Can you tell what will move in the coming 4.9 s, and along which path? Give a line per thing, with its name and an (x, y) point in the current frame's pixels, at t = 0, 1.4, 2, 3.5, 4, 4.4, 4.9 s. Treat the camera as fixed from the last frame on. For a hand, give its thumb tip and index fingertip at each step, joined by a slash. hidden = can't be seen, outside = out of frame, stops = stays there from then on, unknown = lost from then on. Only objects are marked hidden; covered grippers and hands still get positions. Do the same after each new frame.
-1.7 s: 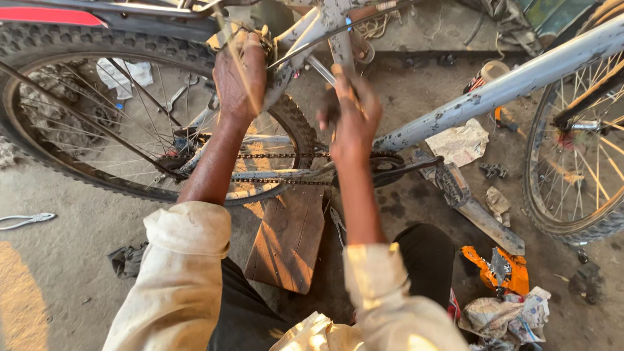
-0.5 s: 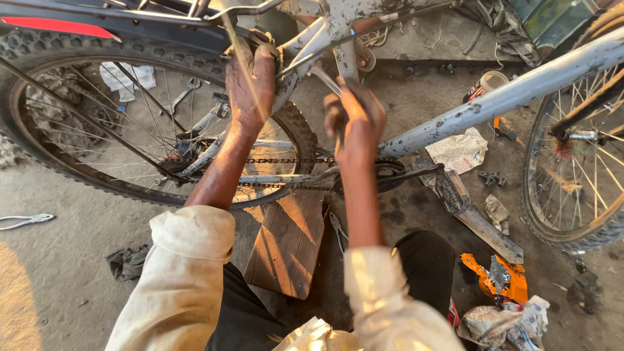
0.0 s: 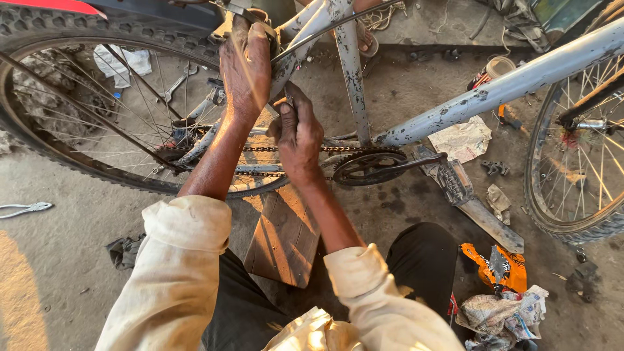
small silver wrench: (283, 101) (298, 88) (335, 60) (320, 56) (291, 99) (323, 56) (293, 97)
left hand: (258, 36)/(254, 27) (256, 38)/(247, 35) (261, 43)/(249, 44) (264, 44)/(256, 42) (268, 49)/(257, 44) (266, 55)/(262, 48) (269, 47)/(262, 47)
right hand: (287, 103)/(285, 83) (306, 97)/(299, 85) (348, 60)/(340, 51) (331, 60)/(328, 53) (297, 104)/(297, 86) (335, 58)/(329, 53) (298, 106)/(296, 89)

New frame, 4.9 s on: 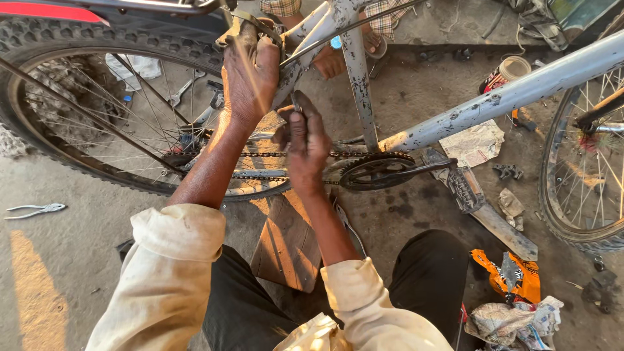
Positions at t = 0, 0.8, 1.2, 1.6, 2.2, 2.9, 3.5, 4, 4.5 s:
small silver wrench: (294, 105) (308, 103) (308, 99) (308, 94) (299, 96) (302, 89) (318, 88) (318, 77) (318, 65)
left hand: (271, 53)/(265, 53) (270, 53)/(251, 40) (269, 55)/(263, 46) (270, 52)/(256, 34) (271, 48)/(261, 37) (266, 44)/(264, 49) (266, 44)/(265, 53) (264, 47)/(259, 41) (258, 36)/(263, 56)
right hand: (300, 115)/(297, 97) (316, 116)/(316, 98) (314, 88)/(309, 78) (319, 105)/(316, 88) (299, 106)/(304, 93) (297, 103)/(294, 90) (330, 100)/(323, 88) (299, 104)/(297, 87) (329, 63)/(326, 53)

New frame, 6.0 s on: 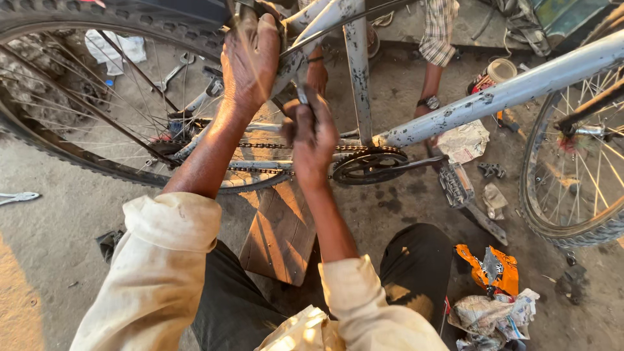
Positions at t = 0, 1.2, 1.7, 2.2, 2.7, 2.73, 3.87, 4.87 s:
small silver wrench: (302, 96) (299, 91) (336, 48) (305, 98) (337, 66) (344, 72) (305, 98) (327, 67)
left hand: (268, 21)/(265, 32) (273, 47)/(276, 32) (271, 45)/(276, 34) unknown
right hand: (304, 112)/(304, 91) (295, 93)/(296, 73) (348, 50)/(344, 43) (306, 108)/(307, 89) (354, 67)/(349, 59) (356, 74)/(350, 68) (308, 111)/(307, 93) (339, 65)/(336, 58)

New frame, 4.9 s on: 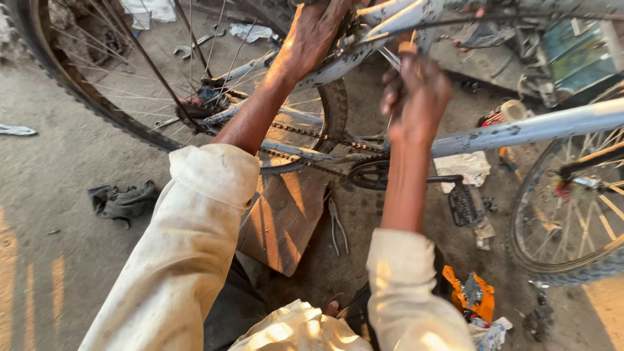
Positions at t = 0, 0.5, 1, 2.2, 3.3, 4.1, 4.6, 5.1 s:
small silver wrench: (393, 59) (361, 81) (349, 86) hidden hidden (363, 77) (397, 59) (362, 87)
left hand: outside/(343, 10) (356, 19)/(350, 19) (365, 17)/(352, 8) outside (339, 48)/(321, 15) (361, 72)/(345, 8) (363, 56)/(353, 10) (344, 88)/(349, 5)
right hand: (406, 60)/(404, 53) (365, 95)/(367, 76) (353, 94)/(354, 79) outside (550, 21)/(551, 18) (355, 97)/(365, 74) (402, 55)/(398, 50) (361, 98)/(366, 77)

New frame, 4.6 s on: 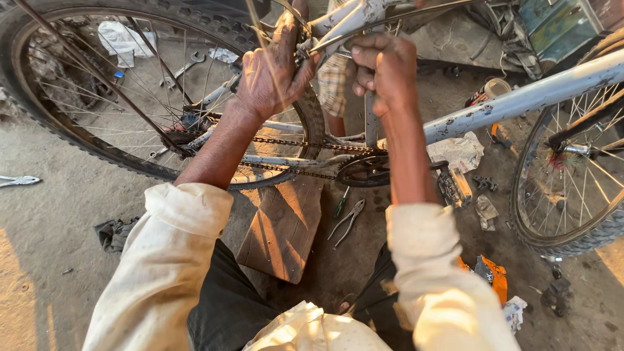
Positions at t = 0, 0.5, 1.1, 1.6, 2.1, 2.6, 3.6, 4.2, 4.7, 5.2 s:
small silver wrench: (349, 55) (320, 88) (315, 81) (344, 51) (323, 94) (354, 54) (325, 86) (329, 92) (364, 79) (341, 92)
left hand: (315, 57)/(296, 15) (305, 92)/(291, 10) (295, 93)/(285, 24) (298, 90)/(278, 10) (305, 91)/(289, 17) (305, 92)/(290, 14) (310, 95)/(287, 14) (310, 93)/(292, 16) stops
right hand: (353, 50)/(349, 45) (321, 98)/(323, 77) (317, 88)/(316, 68) (357, 41)/(352, 38) (317, 99)/(321, 79) (364, 51)/(367, 45) (321, 92)/(323, 79) (327, 107)/(327, 93) (374, 92)/(374, 79) (340, 110)/(339, 96)

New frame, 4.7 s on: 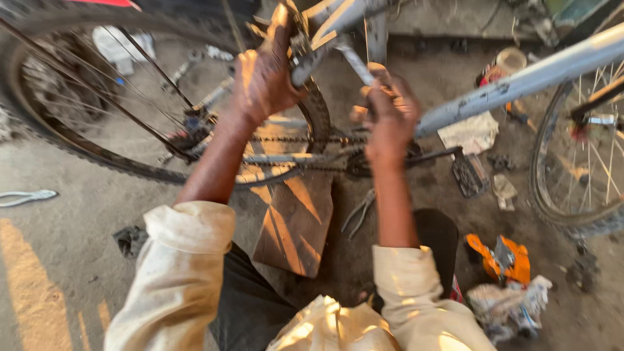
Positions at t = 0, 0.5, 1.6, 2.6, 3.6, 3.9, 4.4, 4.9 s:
small silver wrench: (360, 67) (336, 84) (354, 74) (351, 70) (317, 83) (311, 81) (335, 51) (315, 97)
left hand: (303, 87)/(278, 9) (303, 84)/(278, 4) (303, 86)/(278, 6) (302, 85)/(278, 6) (319, 80)/outside (321, 55)/outside (319, 53)/(283, 2) (321, 73)/(288, 6)
right hand: (372, 81)/(371, 66) (336, 103)/(335, 88) (373, 82)/(368, 77) (368, 84)/(366, 75) (316, 93)/(315, 80) (312, 90)/(310, 77) (347, 50)/(342, 41) (317, 104)/(318, 88)

